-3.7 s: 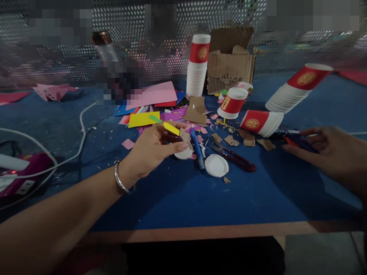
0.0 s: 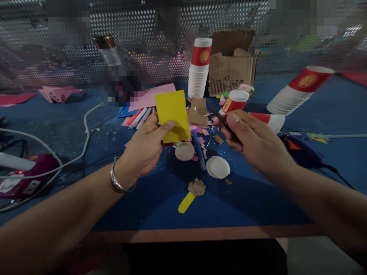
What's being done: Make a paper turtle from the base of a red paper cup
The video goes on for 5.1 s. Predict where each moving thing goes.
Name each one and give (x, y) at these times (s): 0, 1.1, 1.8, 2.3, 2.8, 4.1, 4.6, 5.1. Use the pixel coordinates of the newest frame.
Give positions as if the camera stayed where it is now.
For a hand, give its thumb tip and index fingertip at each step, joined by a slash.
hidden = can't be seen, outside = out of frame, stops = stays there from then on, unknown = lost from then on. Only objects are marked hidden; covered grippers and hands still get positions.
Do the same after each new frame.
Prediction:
yellow paper sheet: (173, 116) (176, 118) (181, 121) (183, 123) (188, 129) (192, 131) (192, 132) (197, 137)
dark red-handled scissors: (224, 121) (211, 131) (213, 130) (216, 132) (220, 134) stops
left hand: (178, 121)/(178, 113) (181, 122)/(175, 102) (189, 124)/(186, 108) (192, 127)/(193, 113) (202, 132)/(201, 138) (211, 139)/(205, 141) (213, 141)/(206, 145) (219, 147)/(210, 149)
right hand: (222, 114)/(224, 132) (209, 129)/(214, 145) (211, 131)/(217, 145) (214, 129)/(217, 145) (215, 131)/(221, 148) (214, 131)/(218, 149) stops

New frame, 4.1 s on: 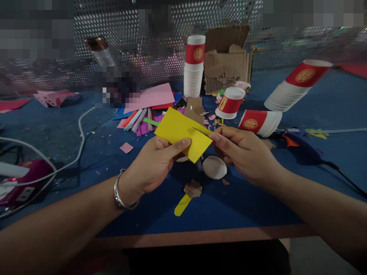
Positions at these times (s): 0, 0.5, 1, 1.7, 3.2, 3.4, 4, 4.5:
yellow paper sheet: (183, 133) (183, 134) (188, 139) (189, 141) (200, 156) (200, 156) (207, 160) (208, 159)
dark red-handled scissors: (209, 137) (210, 136) (208, 137) (207, 139) (202, 141) stops
left hand: (204, 140)/(199, 142) (205, 142)/(200, 145) (212, 147)/(204, 150) (192, 130)/(184, 129) (204, 146)/(198, 141) (205, 143)/(198, 141) (210, 148)/(202, 146) (210, 147)/(202, 143)
right hand: (207, 131)/(213, 149) (207, 132)/(213, 148) (207, 133)/(210, 149) (204, 135)/(211, 152) (195, 144)/(211, 155) (196, 142)/(209, 155) (197, 144)/(204, 154) (196, 142)/(208, 153)

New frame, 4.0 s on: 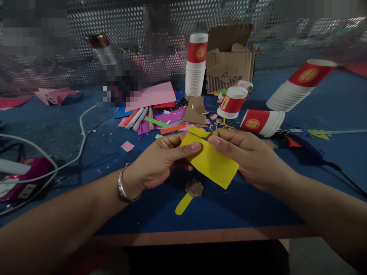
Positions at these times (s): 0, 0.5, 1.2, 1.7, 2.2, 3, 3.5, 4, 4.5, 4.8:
yellow paper sheet: (210, 159) (212, 158) (141, 140) stops
dark red-handled scissors: (206, 139) (206, 139) (224, 123) (223, 124) (217, 128) (214, 129) (215, 131) (215, 133) (214, 137) (213, 137)
narrow yellow paper strip: hidden hidden (203, 140) (200, 130) (199, 123) (216, 120) (217, 120) (196, 128) (195, 133) (196, 134)
left hand: (212, 148)/(204, 145) (213, 147)/(204, 143) (158, 124)/(158, 116) (182, 136)/(183, 137) (185, 133)/(187, 130) (208, 145)/(195, 126) (207, 146)/(195, 131) (199, 136)/(194, 129) (201, 137)/(194, 132) (204, 136)/(197, 131)
right hand: (199, 143)/(206, 153) (198, 141)/(209, 152) (222, 115)/(219, 134) (217, 115)/(225, 134) (213, 120)/(220, 137) (212, 124)/(218, 139) (213, 126)/(217, 142) (216, 124)/(214, 140) (213, 128)/(212, 144) (211, 132)/(211, 148)

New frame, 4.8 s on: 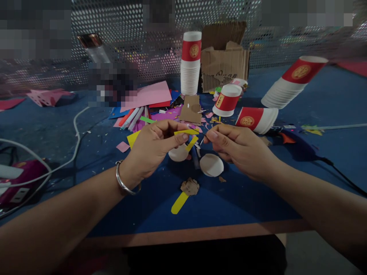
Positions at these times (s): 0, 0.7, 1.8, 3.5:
dark red-handled scissors: (205, 135) (205, 136) (205, 137) (234, 158)
left hand: (197, 135)/(191, 130) (195, 135)/(186, 134) (197, 135)/(174, 131) (188, 200)/(181, 186)
right hand: (203, 130)/(206, 146) (204, 131)/(209, 148) (201, 131)/(209, 147) (291, 137)/(307, 133)

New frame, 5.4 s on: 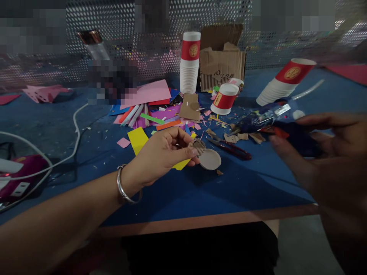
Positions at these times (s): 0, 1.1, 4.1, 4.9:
blue hot glue gun: (276, 122) (252, 130) hidden (305, 136)
small cardboard disc with yellow tab: (195, 150) (196, 154) (181, 123) (172, 120)
left hand: (209, 155)/(190, 144) (217, 160)/(194, 150) (182, 125)/(174, 121) (177, 124)/(167, 119)
right hand: (267, 137)/(291, 126) (251, 143)/(278, 151) (262, 146)/(265, 146) (180, 165)/(178, 166)

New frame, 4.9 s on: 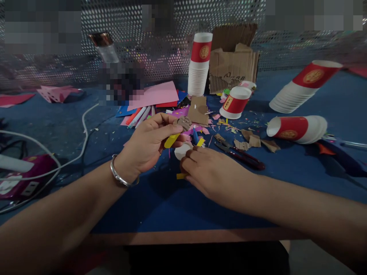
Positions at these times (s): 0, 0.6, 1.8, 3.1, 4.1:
small cardboard disc with yellow tab: (182, 126) (184, 125) (192, 138) (191, 145) (196, 148)
narrow yellow paper strip: (181, 176) (181, 176) (203, 139) (200, 144) (201, 147)
left hand: (187, 129)/(176, 123) (187, 128)/(178, 124) (196, 141)/(191, 133) (204, 150)/(196, 146) (207, 142)/(199, 145)
right hand: (187, 171)/(185, 172) (186, 172)/(182, 171) (204, 140)/(207, 142) (197, 150)/(201, 145) (200, 149)/(204, 151)

